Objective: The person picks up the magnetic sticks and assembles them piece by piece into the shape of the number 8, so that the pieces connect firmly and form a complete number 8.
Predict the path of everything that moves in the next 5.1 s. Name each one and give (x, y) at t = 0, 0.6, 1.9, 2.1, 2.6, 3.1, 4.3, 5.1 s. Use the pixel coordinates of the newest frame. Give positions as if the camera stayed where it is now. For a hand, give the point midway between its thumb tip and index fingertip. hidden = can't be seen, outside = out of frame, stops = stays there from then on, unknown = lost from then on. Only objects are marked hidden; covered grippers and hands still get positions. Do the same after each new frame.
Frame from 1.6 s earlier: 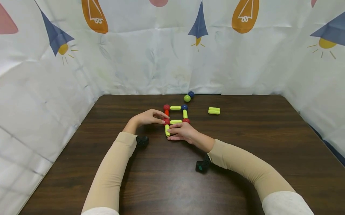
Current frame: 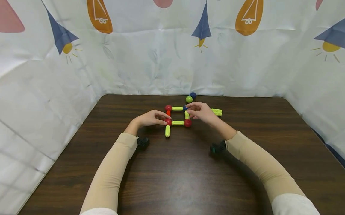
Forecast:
green magnetic ball: (189, 100) (189, 99) (188, 99) (188, 100) (189, 99) (192, 98) (192, 110) (186, 125)
right hand: (182, 109) (185, 99) (183, 100) (183, 100) (183, 99) (187, 98) (186, 110) (180, 127)

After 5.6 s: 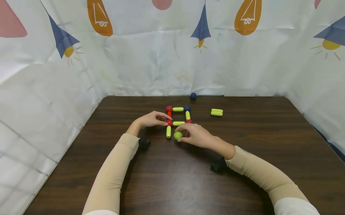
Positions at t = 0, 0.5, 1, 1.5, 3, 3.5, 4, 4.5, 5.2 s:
green magnetic ball: (178, 136) (172, 140) (169, 142) stops
left hand: (164, 122) (164, 123) (164, 123) (164, 123) (163, 122) (160, 119) (159, 122) (159, 130) (162, 140)
right hand: (171, 138) (166, 143) (162, 145) (161, 144) (184, 128) (202, 118) (210, 114) (213, 114) (214, 115)

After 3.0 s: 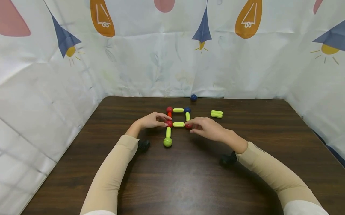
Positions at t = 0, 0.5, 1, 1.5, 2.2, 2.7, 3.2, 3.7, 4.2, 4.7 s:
yellow-green magnetic stick: (216, 116) (216, 116) (216, 116) (216, 115) (216, 116) (216, 117) (216, 117) (212, 119) (201, 126) (192, 135)
left hand: (164, 123) (160, 119) (159, 123) (160, 131) (162, 140) (164, 142) stops
right hand: (184, 129) (202, 119) (210, 116) (213, 115) (214, 117) (214, 118) (214, 119) (209, 121) (198, 129) (189, 137)

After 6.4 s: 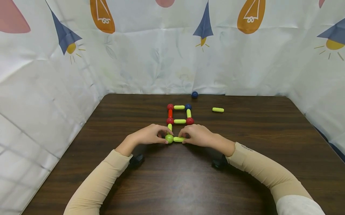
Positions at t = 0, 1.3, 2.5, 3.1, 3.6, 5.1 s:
blue magnetic ball: (195, 94) (195, 94) (194, 95) (194, 95) (194, 95) (201, 104)
left hand: (165, 140) (168, 137) (173, 141) stops
right hand: (176, 143) (190, 120) (190, 94) (189, 94) (189, 94) (195, 104)

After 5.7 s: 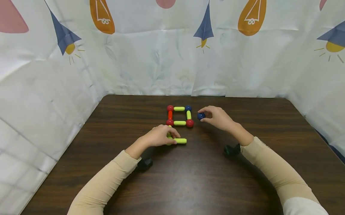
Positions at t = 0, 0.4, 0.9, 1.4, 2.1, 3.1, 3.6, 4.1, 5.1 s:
blue magnetic ball: (201, 116) (201, 123) (200, 133) (197, 139) (193, 141) stops
right hand: (195, 117) (196, 124) (195, 135) (191, 141) (187, 142) (190, 139) (202, 127) (209, 116) (212, 110)

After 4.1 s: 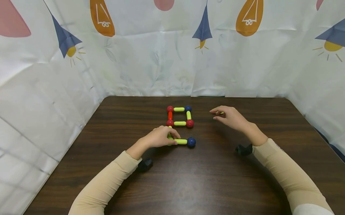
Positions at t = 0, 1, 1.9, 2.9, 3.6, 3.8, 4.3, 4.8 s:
yellow-green magnetic stick: (220, 113) (217, 112) (215, 111) (205, 120) (197, 129) (196, 130) (194, 131) hidden
right hand: (209, 116) (211, 111) (211, 111) (201, 119) (193, 128) (192, 128) (190, 130) unknown

